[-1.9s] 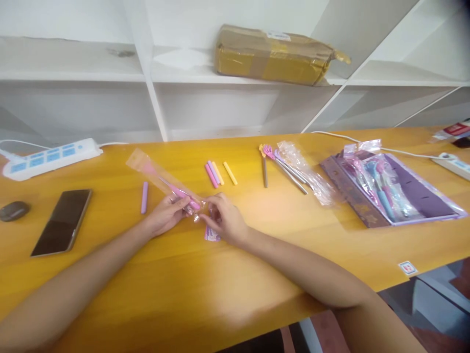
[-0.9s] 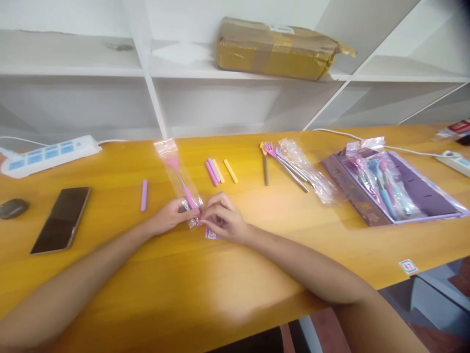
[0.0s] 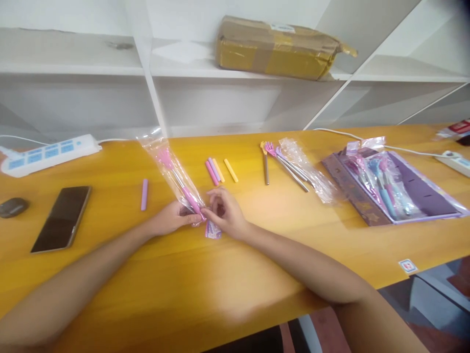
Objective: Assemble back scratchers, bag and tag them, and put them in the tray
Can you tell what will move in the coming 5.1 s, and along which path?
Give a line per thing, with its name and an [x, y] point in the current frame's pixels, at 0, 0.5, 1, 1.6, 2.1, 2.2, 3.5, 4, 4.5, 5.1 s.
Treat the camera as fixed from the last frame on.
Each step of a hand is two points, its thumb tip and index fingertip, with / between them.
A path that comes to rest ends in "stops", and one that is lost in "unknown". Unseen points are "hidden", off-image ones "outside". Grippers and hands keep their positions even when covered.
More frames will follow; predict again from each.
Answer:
pink back scratcher in clear plastic bag: [180, 181] [181, 183] [182, 183] [208, 205] [207, 219] [204, 226] [196, 261] [203, 268] [206, 270] [207, 272]
small pink and purple paper tag: hidden hidden hidden hidden hidden hidden [216, 213] [218, 208] [216, 194] [206, 198]
left hand: [202, 219]/[204, 215] [202, 223]/[208, 215] [200, 219]/[203, 216] [197, 248]/[200, 251] [197, 264]/[200, 261] [199, 255]/[204, 253] [190, 193]/[190, 195] [196, 200]/[195, 206] [199, 203]/[198, 213] [199, 204]/[203, 209]
right hand: [203, 211]/[206, 198] [202, 216]/[200, 196] [206, 209]/[202, 194] [210, 207]/[208, 203] [216, 197]/[216, 203] [214, 201]/[215, 208] [215, 223]/[205, 204] [215, 219]/[214, 208] [220, 193]/[221, 192] [213, 199]/[215, 196]

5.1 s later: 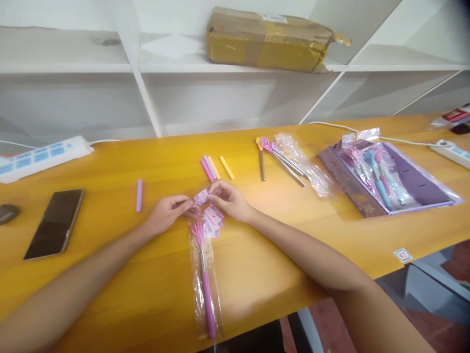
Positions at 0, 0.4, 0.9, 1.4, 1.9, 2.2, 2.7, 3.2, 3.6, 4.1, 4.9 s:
pink back scratcher in clear plastic bag: [204, 272] [203, 272] [203, 272] [203, 272] [205, 272] [204, 272] [201, 272] [203, 271] [198, 273] [196, 276] [195, 277]
small pink and purple paper tag: [201, 197] [199, 199] [198, 204] [195, 207] [195, 207] [195, 209] [193, 213] [198, 208] stops
left hand: [194, 203]/[198, 209] [192, 201]/[198, 204] [191, 201]/[197, 203] [190, 199]/[196, 203] [191, 200]/[198, 201] [191, 201]/[198, 202] [190, 198]/[197, 202] [201, 214]/[202, 207] stops
right hand: [208, 197]/[210, 195] [208, 199]/[208, 196] [207, 202]/[204, 199] [207, 209]/[198, 203] [206, 206]/[202, 203] [206, 209]/[199, 207] [206, 212]/[197, 209] [208, 205]/[200, 195] [206, 211]/[200, 209] [202, 218]/[206, 209] [207, 217]/[196, 208]

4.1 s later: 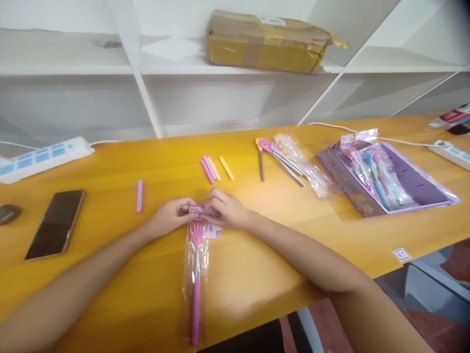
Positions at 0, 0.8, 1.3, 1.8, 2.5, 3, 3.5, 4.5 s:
pink back scratcher in clear plastic bag: [196, 276] [196, 276] [197, 276] [195, 256] [282, 132] [342, 158] [377, 173] [377, 173]
small pink and purple paper tag: [196, 211] [199, 212] [199, 212] [190, 196] [310, 54] [348, 108] [366, 132] [366, 132]
left hand: [201, 215]/[199, 214] [200, 217]/[196, 217] [200, 218]/[194, 218] [189, 201]/[187, 199] [175, 185]/[181, 186] [180, 192]/[183, 195] [182, 195]/[185, 200] [184, 196]/[186, 200]
right hand: [202, 218]/[206, 209] [207, 217]/[196, 208] [204, 219]/[194, 208] [204, 218]/[204, 213] [259, 177]/[249, 180] unknown

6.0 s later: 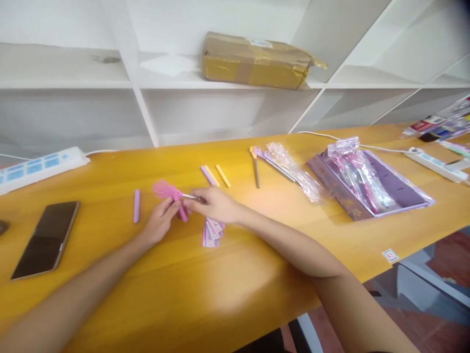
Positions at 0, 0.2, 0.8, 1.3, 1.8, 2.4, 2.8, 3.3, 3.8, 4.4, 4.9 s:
telescopic metal back scratcher with pink claw: [189, 196] [205, 169] [247, 174] [247, 176] [245, 182] [239, 178] [239, 177] [229, 186] stops
pink tube handle grip: [181, 209] [178, 199] [191, 213] [192, 215] [189, 215] [188, 212] stops
left hand: [181, 202]/[184, 210] [183, 202]/[186, 210] [191, 214]/[201, 206] [192, 216]/[201, 208] [192, 215]/[200, 209] [190, 213]/[196, 207] [190, 213]/[195, 206] [190, 214]/[193, 207] stops
right hand: [186, 203]/[192, 211] [202, 173]/[202, 189] [237, 165]/[240, 180] [237, 174]/[239, 187] [238, 178]/[238, 189] [297, 120]/[263, 130] [285, 120]/[264, 135] [269, 139]/[243, 152] [269, 143]/[242, 157] [272, 146]/[244, 161] [272, 143]/[245, 160]

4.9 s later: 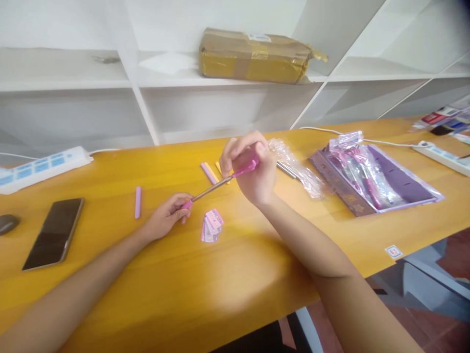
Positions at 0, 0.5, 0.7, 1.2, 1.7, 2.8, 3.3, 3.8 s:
telescopic metal back scratcher with pink claw: [223, 182] [208, 195] [204, 200] [201, 197] [198, 199] [326, 194] [318, 185] [275, 155]
left hand: [189, 209]/[190, 202] [190, 211]/[191, 207] [190, 212]/[192, 206] [189, 211]/[192, 207] [186, 209]/[190, 214] [185, 216]/[184, 220] [186, 214]/[179, 221] [185, 208]/[179, 217]
right hand: [261, 137]/[238, 155] [231, 164]/[217, 179] [223, 171]/[212, 186] [216, 168]/[200, 180] [198, 178]/[176, 189] unknown

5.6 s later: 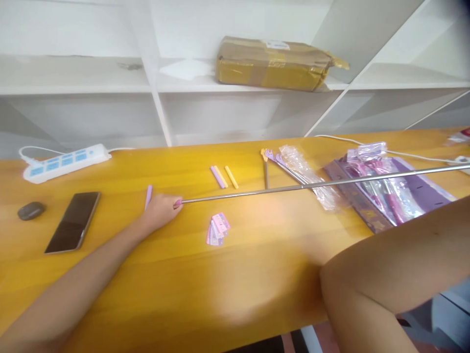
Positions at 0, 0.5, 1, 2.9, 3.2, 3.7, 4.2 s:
telescopic metal back scratcher with pink claw: [330, 183] [324, 187] [298, 166] [325, 203] [315, 208] [312, 208] [267, 173]

